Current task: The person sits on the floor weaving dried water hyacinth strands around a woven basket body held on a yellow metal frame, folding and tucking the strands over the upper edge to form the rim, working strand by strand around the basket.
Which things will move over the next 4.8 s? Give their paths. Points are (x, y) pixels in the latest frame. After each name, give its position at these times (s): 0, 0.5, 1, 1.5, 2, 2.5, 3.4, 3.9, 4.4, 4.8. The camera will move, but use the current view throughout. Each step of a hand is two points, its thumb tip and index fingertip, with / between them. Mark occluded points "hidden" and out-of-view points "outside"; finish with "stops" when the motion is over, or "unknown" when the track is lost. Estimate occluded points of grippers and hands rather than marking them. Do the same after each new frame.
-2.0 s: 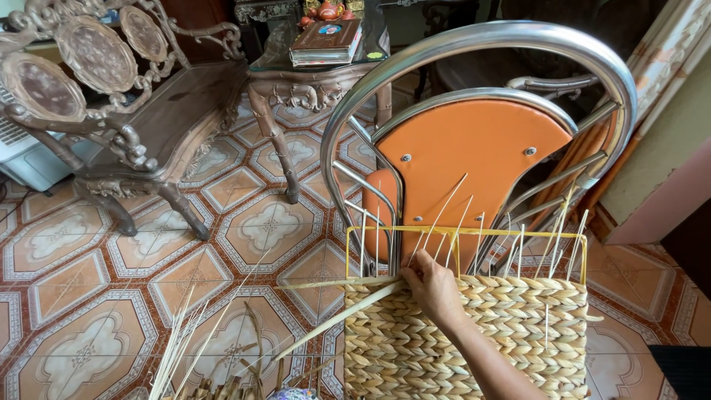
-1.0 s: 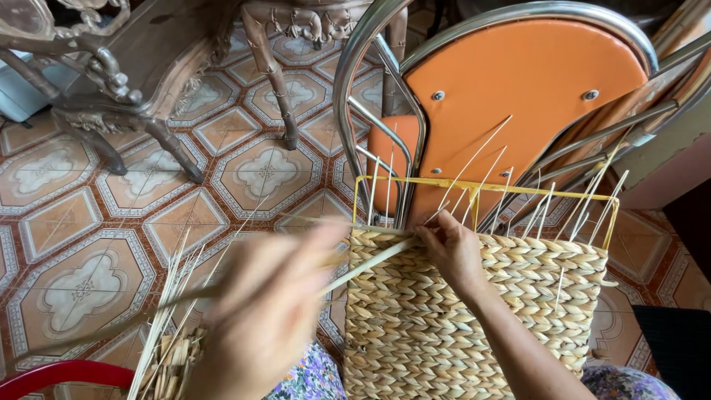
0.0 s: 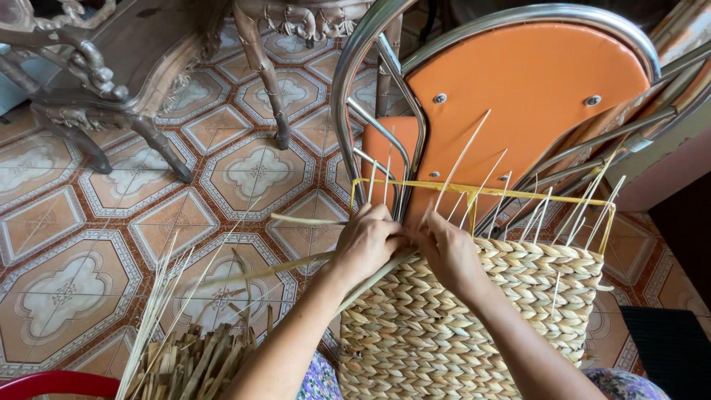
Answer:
dried water hyacinth strand: (283, 267) (265, 286) (269, 297) (351, 276) (239, 280) (305, 173) (349, 234) (275, 252) (260, 278) (293, 268)
pale water hyacinth strand: (372, 280) (385, 234) (399, 170) (372, 233) (311, 224) (325, 232) (350, 246) (357, 226) (361, 182) (332, 192)
left hand: (400, 244)/(398, 233) (373, 241)/(381, 239) (390, 224)/(395, 219) (366, 225)/(363, 223) (377, 242)/(378, 231) (384, 223)/(369, 218) (349, 228)/(331, 234) (354, 235)/(350, 227) (371, 220)/(371, 218) (368, 230)/(372, 214)
right hand: (416, 234)/(426, 235) (409, 227)/(411, 219) (409, 225)/(412, 217) (400, 230)/(402, 224) (404, 221)/(407, 216) (390, 223)/(396, 218) (390, 219)/(393, 215) (373, 235)/(373, 215) (385, 219)/(386, 212) (380, 218)/(378, 214)

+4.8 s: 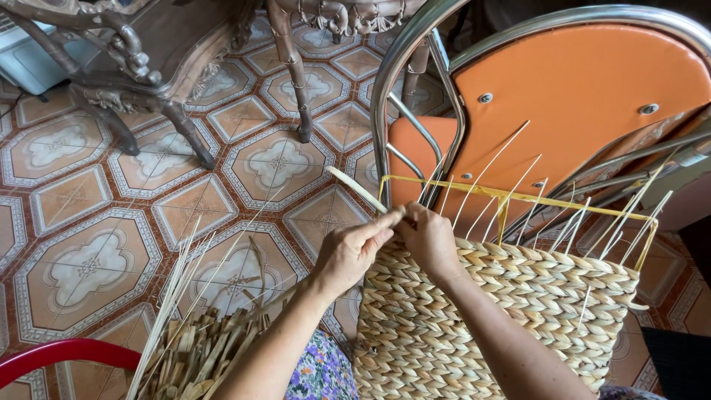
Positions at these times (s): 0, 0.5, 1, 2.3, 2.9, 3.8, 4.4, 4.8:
dried water hyacinth strand: (312, 264) (350, 255) (269, 251) (418, 150) (342, 189) (335, 211) (332, 199) (330, 191)
pale water hyacinth strand: (358, 190) (372, 226) hidden (353, 265) (345, 246) (367, 266) (277, 189) (332, 193)
left hand: (394, 231)/(399, 216) (359, 223)/(355, 224) (362, 228)/(365, 221) (368, 208)/(379, 208) (314, 196)/(321, 194) (392, 251)/(382, 237) (368, 219)/(375, 223) (374, 216)/(385, 219)
right hand: (403, 220)/(401, 216) (393, 220)/(398, 214) (404, 211)/(402, 207) (387, 230)/(386, 216) (433, 244)/(425, 238) (362, 216)/(374, 211) (384, 202)/(378, 193) (397, 217)/(407, 192)

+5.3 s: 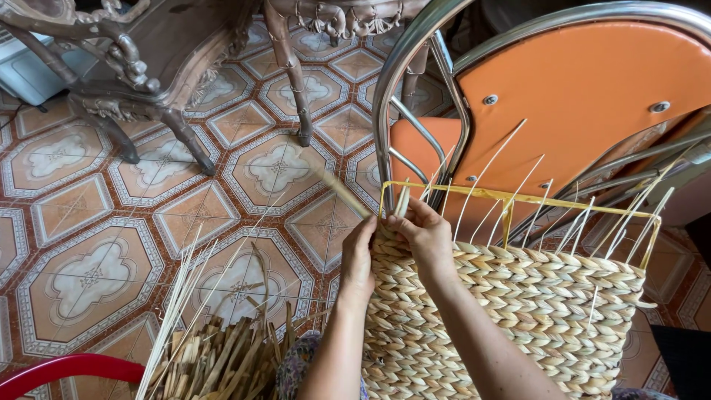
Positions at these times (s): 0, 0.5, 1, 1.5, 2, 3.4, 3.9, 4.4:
dried water hyacinth strand: (344, 194) (378, 300) (504, 159) (529, 233) (544, 273) (418, 239) (419, 242) (424, 244)
pale water hyacinth strand: (402, 202) (398, 223) (394, 244) (392, 244) hidden hidden hidden hidden
left hand: (371, 220)/(388, 220) (369, 232)/(377, 217) (383, 226)/(387, 222) (392, 223)/(400, 219) (396, 210)/(399, 209) (407, 216)/(409, 217) (384, 220)/(394, 221) (326, 257)/(318, 237)
right hand: (393, 218)/(396, 201) (393, 254)/(393, 248) (405, 229)/(402, 219) (430, 232)/(437, 210) (413, 252)/(421, 229) (431, 238)/(438, 236) (434, 236)/(442, 235) (441, 237)/(445, 237)

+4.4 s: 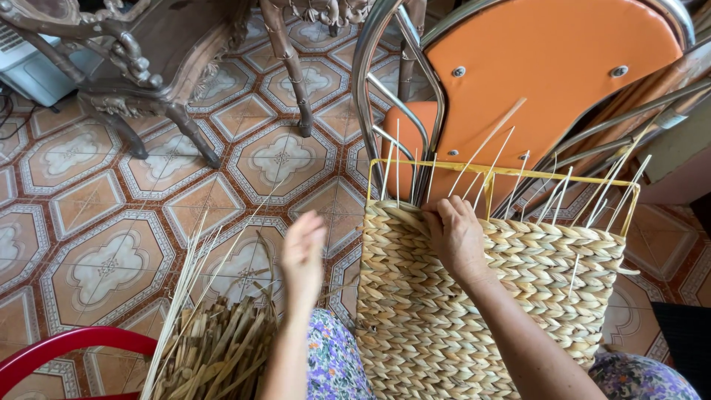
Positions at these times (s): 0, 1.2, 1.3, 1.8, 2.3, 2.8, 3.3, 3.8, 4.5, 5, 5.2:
woven basket on yellow metal frame: (484, 291) (485, 297) (480, 294) (475, 282) (476, 278) (474, 280) stops
dried water hyacinth strand: (411, 219) (409, 218) (408, 217) (469, 259) (441, 240) (462, 231) (484, 222) (507, 213) (502, 218) (524, 212) (534, 209)
dried water hyacinth strand: hidden (262, 254) (312, 248) (598, 225) (531, 245) (534, 234) (528, 241) (534, 266) (538, 266) (538, 246) (527, 218)
left hand: (317, 233)/(310, 215) (260, 270)/(268, 263) (307, 256)/(310, 247) (387, 197)/(382, 193) (390, 200)/(387, 197) (392, 198)/(388, 196) (406, 204)/(403, 205) (404, 195)/(406, 198) (406, 193)/(404, 187) (411, 200)/(415, 204) (415, 198)/(411, 205)
right hand: (427, 211)/(431, 211) (431, 216)/(428, 207) (428, 220)/(427, 205) (552, 199)/(547, 192) (418, 206)/(420, 199) (401, 205)/(409, 197) (418, 206)/(422, 201) (415, 206)/(416, 199) (415, 228)/(427, 215) (429, 208)/(436, 202) (429, 218)/(428, 205)

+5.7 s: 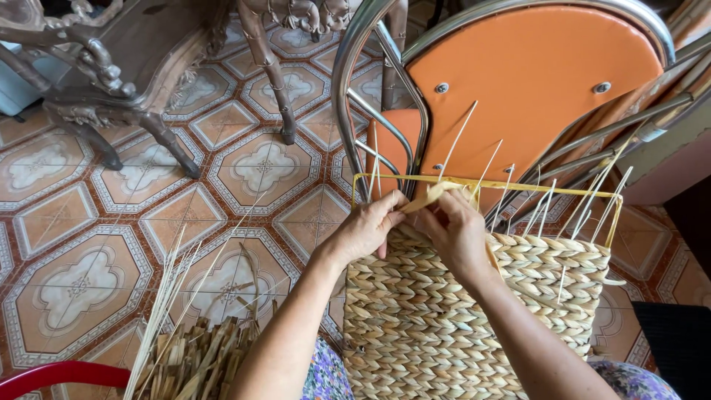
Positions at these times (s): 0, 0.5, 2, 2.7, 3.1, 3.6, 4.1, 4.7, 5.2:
dried water hyacinth strand: (502, 254) (473, 278) hidden (523, 236) (451, 240) (471, 254) (491, 268) (511, 235) (529, 206)
dried water hyacinth strand: (478, 228) (462, 231) (581, 295) (441, 244) (551, 216) (609, 209) (470, 233) (475, 234) (580, 301)
left hand: (401, 215)/(403, 214) (421, 220)/(427, 220) (417, 215)/(424, 219) (434, 204)/(430, 204) (438, 217)/(431, 221) (440, 215)/(440, 216) (442, 212)/(444, 221) (456, 222)/(457, 219) (443, 215)/(448, 217)
right hand: (425, 211)/(431, 201) (458, 236)/(466, 219) (454, 227)/(465, 214) (454, 252)/(462, 250) (460, 224)/(457, 220) (465, 220)/(457, 219) (488, 235)/(495, 234) (500, 240)/(484, 232) (460, 221)/(462, 216)

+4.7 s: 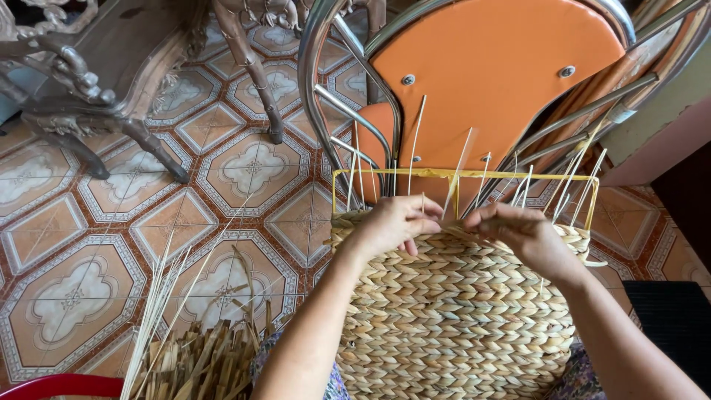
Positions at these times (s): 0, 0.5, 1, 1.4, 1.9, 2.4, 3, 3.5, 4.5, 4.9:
woven basket on yellow metal frame: (458, 298) (457, 299) (459, 299) (457, 306) (466, 330) (487, 349) (465, 330) (469, 290) (469, 309) (470, 327)
dried water hyacinth strand: (492, 229) (508, 199) (462, 225) (462, 224) (469, 235) (490, 244) (464, 235) (496, 224) (481, 240) hidden
dried water hyacinth strand: (455, 230) (562, 292) (474, 255) stops
dried water hyacinth strand: hidden hidden hidden hidden hidden hidden hidden hidden (256, 311) (445, 283)
left hand: (435, 220)/(438, 216) (425, 212)/(430, 214) (433, 206)/(435, 207) (331, 213)/(347, 208) (330, 227)/(344, 228) (333, 244)/(345, 233) (331, 236)/(342, 230) (259, 288)/(259, 281) (254, 310)/(266, 311) (426, 295)/(431, 290)
right hand: (480, 235)/(464, 228) (439, 218)/(442, 213) (478, 230)/(492, 227) (483, 236)/(491, 229) (493, 244)/(502, 240) (520, 254)/(528, 250) (497, 241)/(500, 237) (528, 233)/(526, 235) (517, 241)/(519, 236) (484, 261)/(474, 259)

